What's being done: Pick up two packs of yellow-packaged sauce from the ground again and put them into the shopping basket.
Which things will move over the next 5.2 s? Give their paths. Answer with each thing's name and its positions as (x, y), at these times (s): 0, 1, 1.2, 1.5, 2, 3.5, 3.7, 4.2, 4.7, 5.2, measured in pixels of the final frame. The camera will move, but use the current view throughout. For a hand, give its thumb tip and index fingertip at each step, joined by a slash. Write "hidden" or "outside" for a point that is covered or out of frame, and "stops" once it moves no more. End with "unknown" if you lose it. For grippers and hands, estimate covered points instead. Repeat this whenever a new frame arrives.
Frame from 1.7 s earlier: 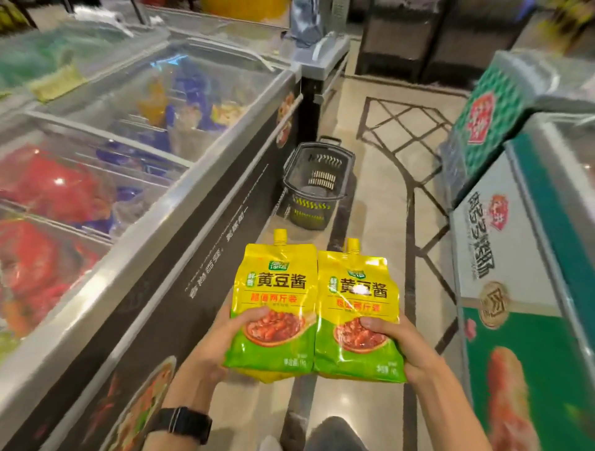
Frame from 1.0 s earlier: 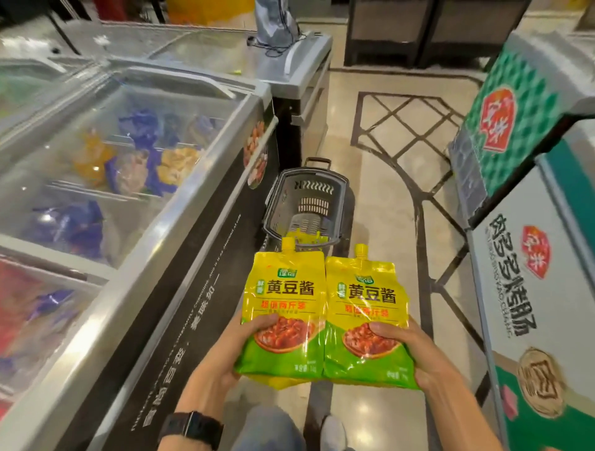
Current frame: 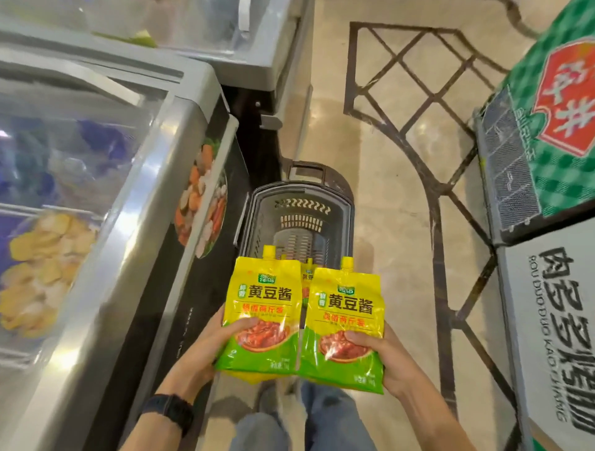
yellow soybean paste pouch: (262, 314) (288, 249) (285, 258) (283, 252) (283, 259) (278, 265) (282, 256) stops
yellow soybean paste pouch: (343, 327) (311, 283) (308, 286) (308, 288) (307, 286) (308, 294) (308, 285) stops
left hand: (263, 329)/(258, 304) (288, 275)/(280, 264) (284, 281)/(271, 269) (285, 277)/(288, 255) (288, 279)/(284, 268) (285, 285)/(283, 272) (289, 279)/(286, 266) (288, 274)/(286, 261) (288, 273)/(284, 261) (299, 265)/(296, 243)
right hand: (341, 347)/(343, 315) (303, 277)/(313, 265) (301, 282)/(311, 272) (302, 285)/(309, 274) (305, 290)/(320, 266) (292, 285)/(297, 274) (297, 277)/(301, 266) (297, 278)/(302, 265) (296, 274)/(301, 260) (308, 263)/(314, 238)

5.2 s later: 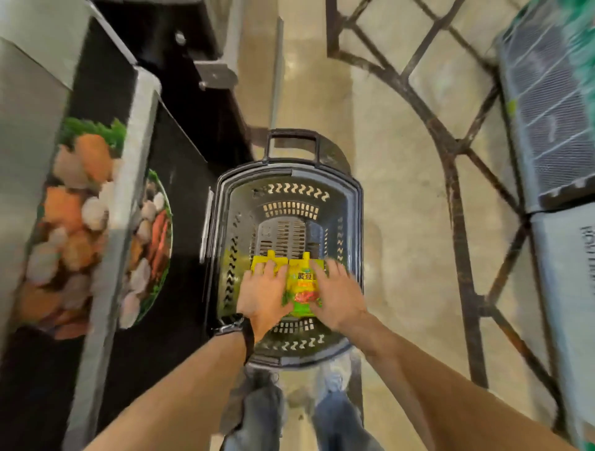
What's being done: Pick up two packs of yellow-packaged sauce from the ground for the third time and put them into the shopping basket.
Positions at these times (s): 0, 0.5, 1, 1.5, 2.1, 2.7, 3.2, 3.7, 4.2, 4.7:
left hand: (294, 299)/(285, 264) (419, 414)/(405, 296) unknown
right hand: (308, 297)/(311, 256) (524, 446)/(554, 340) unknown

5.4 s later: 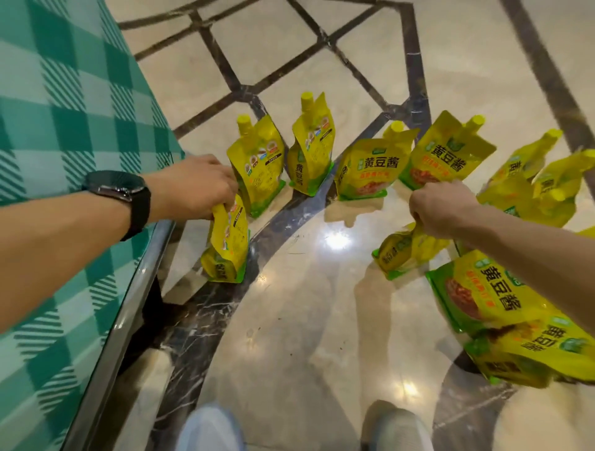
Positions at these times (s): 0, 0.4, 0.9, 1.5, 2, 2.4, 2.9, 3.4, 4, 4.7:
yellow soybean paste pouch: (228, 240) (268, 231) (295, 229) (296, 229) (295, 229) (296, 228) (295, 231) stops
yellow soybean paste pouch: (408, 250) (411, 248) (405, 249) (373, 245) (369, 231) (370, 234) (370, 233) (372, 235) (372, 227) (372, 229)
left hand: (212, 219)/(222, 212) (267, 212)/(274, 192) (298, 203)/(305, 186) (304, 214)/(295, 209) (302, 212)/(295, 213) (302, 211)/(304, 204) (283, 232)/(286, 214) (284, 247)/(279, 215) (288, 254)/(284, 225) (289, 237)/(287, 222)
right hand: (430, 216)/(423, 215) (435, 216)/(425, 217) (433, 216)/(423, 223) (374, 200)/(409, 190) (380, 215)/(362, 170) (385, 220)/(381, 216) (381, 221)/(378, 213) (383, 223)/(384, 218) (389, 213)/(387, 210) (377, 242)/(375, 214)

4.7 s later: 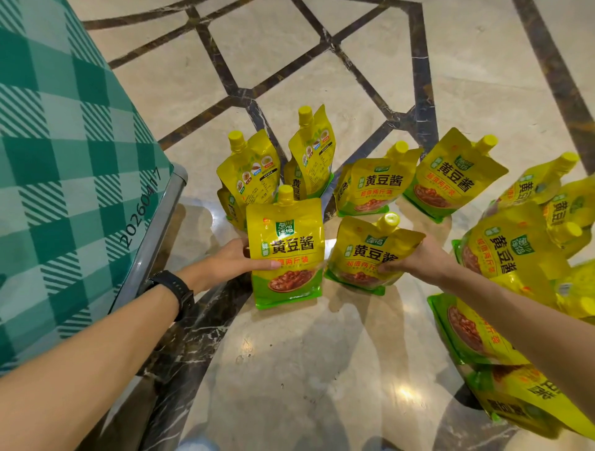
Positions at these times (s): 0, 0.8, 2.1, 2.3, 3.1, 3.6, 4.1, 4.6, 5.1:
yellow soybean paste pouch: (286, 251) (289, 257) (285, 269) (288, 280) (284, 283) (286, 282) (337, 174) hidden hidden
yellow soybean paste pouch: (371, 254) (366, 272) (356, 265) (357, 264) (355, 284) (356, 283) outside hidden hidden
left hand: (281, 265)/(281, 244) (286, 281)/(279, 245) (284, 284)/(278, 255) (291, 283)/(281, 267) (286, 270)/(282, 271) (294, 293)/(274, 271) (411, 187)/(306, 172) unknown
right hand: (376, 270)/(375, 239) (376, 277)/(369, 250) (358, 282)/(370, 258) (351, 279)/(353, 265) (351, 292)/(345, 283) (352, 293)/(351, 273) outside unknown

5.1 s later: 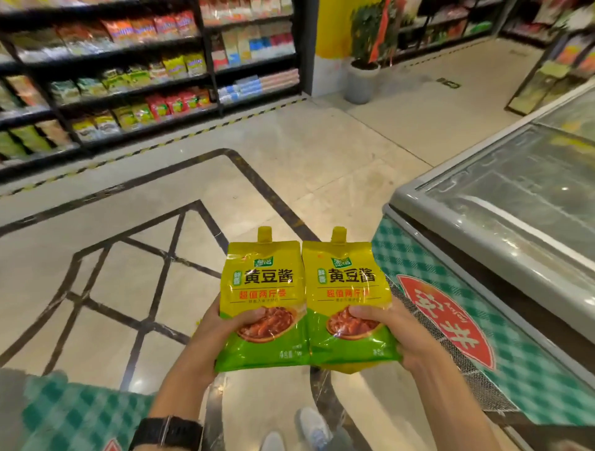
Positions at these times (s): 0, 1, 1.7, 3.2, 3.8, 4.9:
yellow soybean paste pouch: (263, 304) outside hidden hidden hidden outside
yellow soybean paste pouch: (351, 302) outside hidden hidden hidden hidden
left hand: (269, 326)/(259, 293) outside unknown
right hand: (347, 315)/(349, 290) outside unknown

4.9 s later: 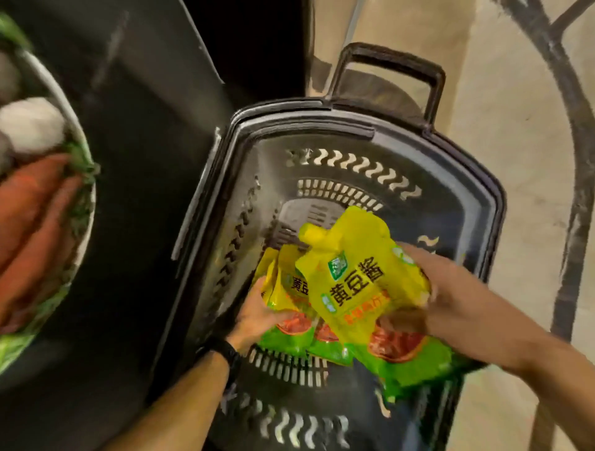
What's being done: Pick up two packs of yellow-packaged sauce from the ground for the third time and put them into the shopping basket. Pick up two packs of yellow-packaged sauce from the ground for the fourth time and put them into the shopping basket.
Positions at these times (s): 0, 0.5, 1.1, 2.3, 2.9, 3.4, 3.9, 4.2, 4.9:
yellow soybean paste pouch: (291, 302) (285, 305) (273, 308) (268, 307) (270, 298) (270, 298) (270, 298) (270, 298) hidden
yellow soybean paste pouch: (374, 296) (321, 232) (317, 233) (319, 235) (321, 237) (321, 237) hidden hidden hidden
left hand: (307, 317)/(276, 282) (279, 310)/(252, 271) (287, 307)/(289, 259) (281, 312)/(283, 281) (289, 313)/(290, 280) (311, 404)/(298, 322) unknown
right hand: (374, 326)/(360, 254) (326, 240)/(312, 210) (325, 228)/(318, 213) (323, 241)/(321, 220) (330, 255)/(328, 218) (379, 401)/(398, 316) unknown

